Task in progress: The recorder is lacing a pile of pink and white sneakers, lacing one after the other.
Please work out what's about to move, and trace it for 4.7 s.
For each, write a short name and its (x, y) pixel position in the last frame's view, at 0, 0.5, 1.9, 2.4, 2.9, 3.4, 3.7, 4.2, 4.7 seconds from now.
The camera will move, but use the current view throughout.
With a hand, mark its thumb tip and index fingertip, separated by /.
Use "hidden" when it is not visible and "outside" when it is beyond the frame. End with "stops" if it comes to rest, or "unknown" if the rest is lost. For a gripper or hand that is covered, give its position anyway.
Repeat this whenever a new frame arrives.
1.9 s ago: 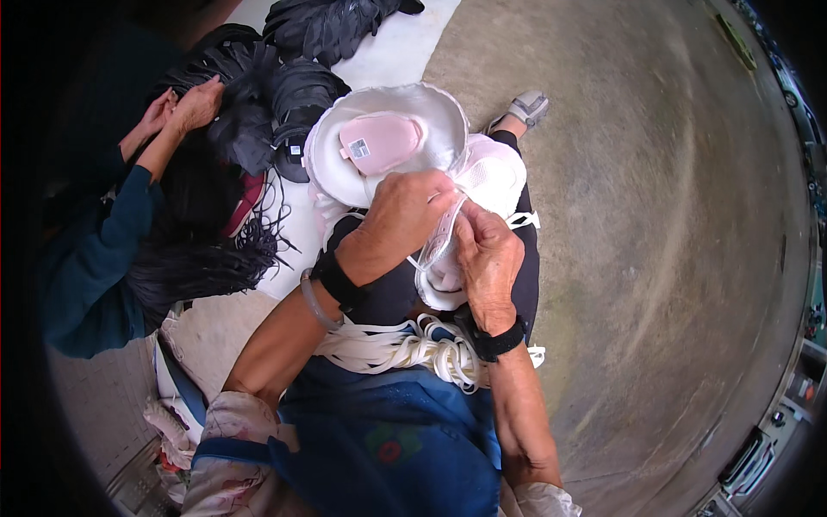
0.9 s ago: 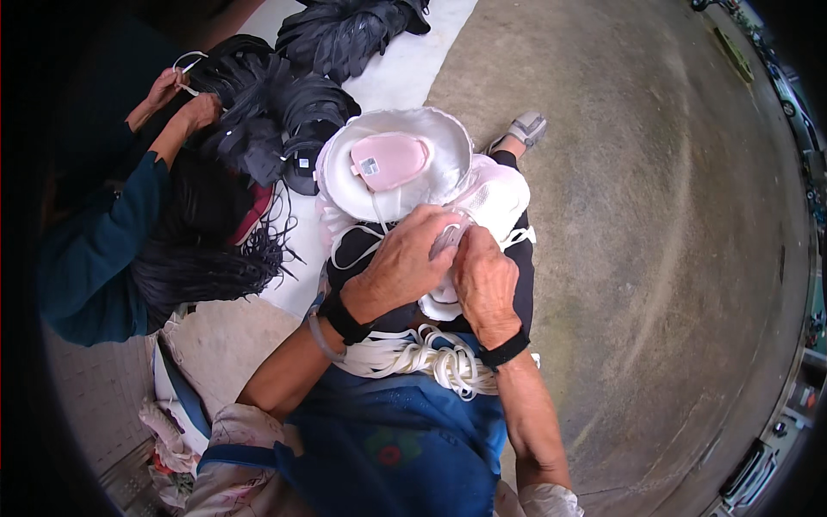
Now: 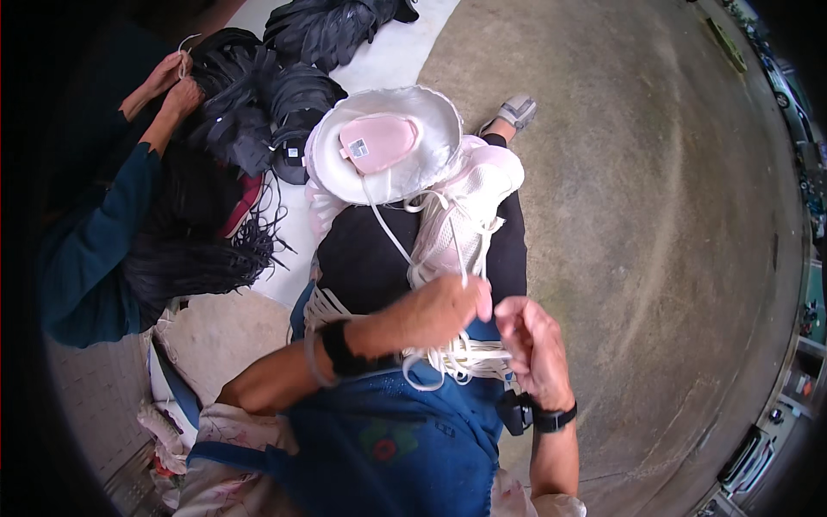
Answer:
pink and white sneaker upper: (459, 222) (459, 222) (469, 227) (466, 239) (466, 222) stops
white shoelace: (460, 258) (485, 273) (486, 278) (420, 306) (458, 277) (464, 276) (463, 278) (457, 276) (428, 276)
left hand: (482, 310)/(485, 306) (486, 417)/(478, 409) (453, 206)/(452, 183) (499, 204)/(508, 161) (441, 228)/(443, 206) (446, 228)/(443, 210) (431, 274)/(420, 270) (432, 263)/(417, 265) (430, 257)/(426, 279)
right hand: (533, 303)/(500, 312) (500, 317)/(472, 310) (490, 360)/(473, 346) (338, 425)/(352, 402) (450, 329)/(469, 312) (475, 273)/(488, 247) (463, 289)/(483, 281) (472, 290)/(483, 298) (375, 390)/(369, 378)

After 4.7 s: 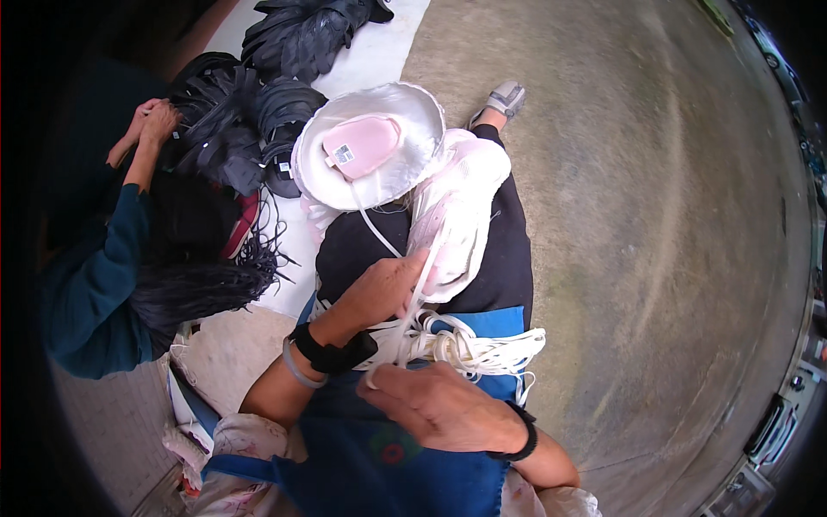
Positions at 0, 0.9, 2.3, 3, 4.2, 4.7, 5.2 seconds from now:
white shoelace: (424, 278) (443, 296) (440, 221) (456, 228) stops
left hand: (425, 257)/(426, 280) (447, 274)/(436, 279) (177, 249)/(190, 260) (399, 225)/(401, 204) (384, 204)/(391, 187) (413, 225)/(414, 220) (417, 229)/(418, 222)
right hand: (378, 401)/(371, 390) (453, 314)/(446, 298) (535, 253)/(529, 273) (551, 241)/(544, 250) (521, 304)/(523, 286) (510, 303)/(512, 301) (491, 293)/(493, 288)

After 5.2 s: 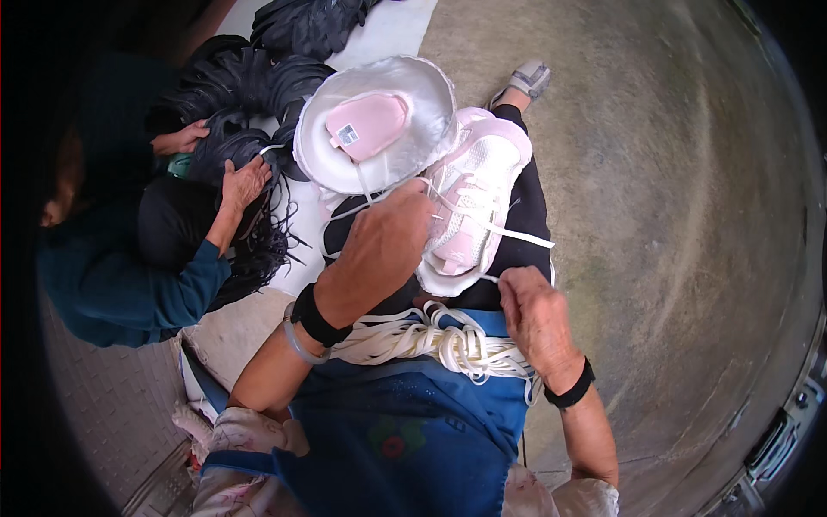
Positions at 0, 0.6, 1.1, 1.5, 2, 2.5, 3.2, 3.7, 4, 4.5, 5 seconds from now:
pink and white sneaker upper: (469, 213) (469, 213) (469, 213) (469, 213) (469, 213) (473, 206) (450, 206) (460, 185) (451, 177) (467, 201) (466, 200)
white shoelace: (470, 217) (472, 218) (474, 215) (474, 215) (481, 216) (499, 220) (515, 216) (515, 202) (515, 195) (519, 205) (518, 214)
left hand: (426, 218)/(428, 210) (429, 200)/(429, 195) (438, 203)/(437, 201) (437, 196)/(436, 194) (437, 194)/(435, 191) (442, 203)/(441, 201) (415, 192)/(409, 189) (407, 175)/(400, 176) (403, 176)/(401, 178) (444, 199)/(440, 194) (423, 201)/(420, 198)
right hand: (505, 290)/(507, 284) (518, 246)/(518, 239) (517, 229)/(517, 225) (510, 221)/(510, 222) (508, 242)/(522, 229) (488, 246)/(505, 228) (466, 239)/(474, 213) (442, 214)/(448, 202) (439, 219)/(440, 210) (470, 218)/(472, 209) (450, 216)/(450, 210)

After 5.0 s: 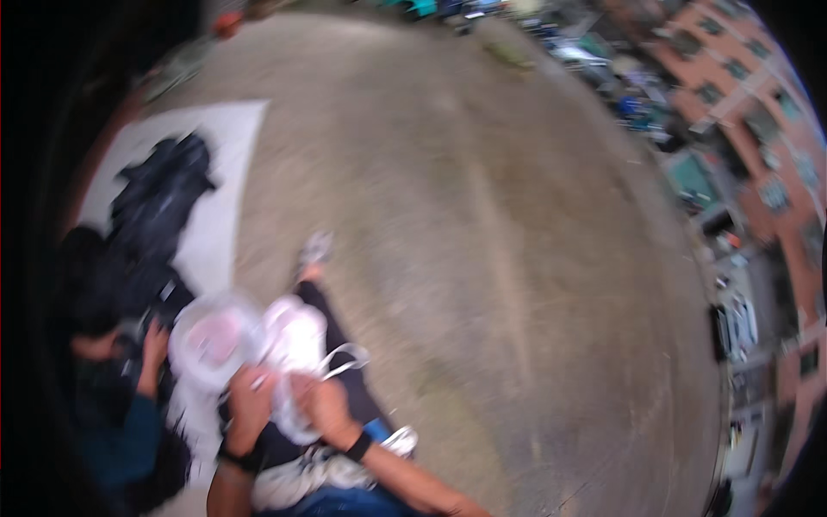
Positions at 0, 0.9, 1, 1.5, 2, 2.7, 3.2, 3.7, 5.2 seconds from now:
white shoelace: (339, 362) (338, 354) (337, 355) (336, 356) (315, 426) (329, 414) (330, 413) (332, 406) (310, 421)
left hand: (271, 379)/(269, 377) (272, 382)/(266, 378) (278, 395)/(269, 380) (281, 395)/(274, 383) (314, 386)/(336, 402) (394, 498)/(395, 493) (303, 415)/(311, 414) (302, 411)/(304, 413) (293, 396)/(316, 392)
right hand: (294, 383)/(293, 378) (284, 377)/(283, 370) (285, 380)/(288, 373) (307, 390)/(309, 386) outside (348, 427)/(339, 429) (340, 432)/(338, 439) (353, 396)/(353, 381) (309, 426)/(314, 422)

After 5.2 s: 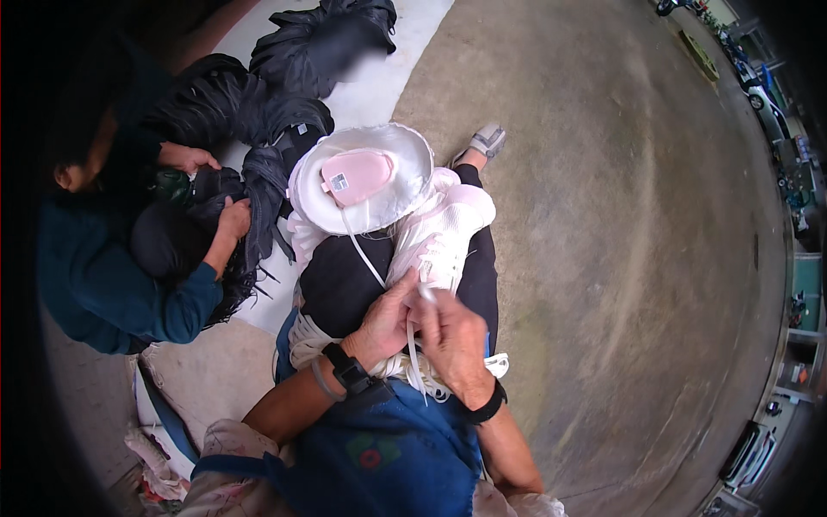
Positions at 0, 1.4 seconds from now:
left hand: (410, 271)/(435, 278) (389, 257)/(427, 256)
right hand: (417, 310)/(423, 307) (427, 294)/(451, 270)

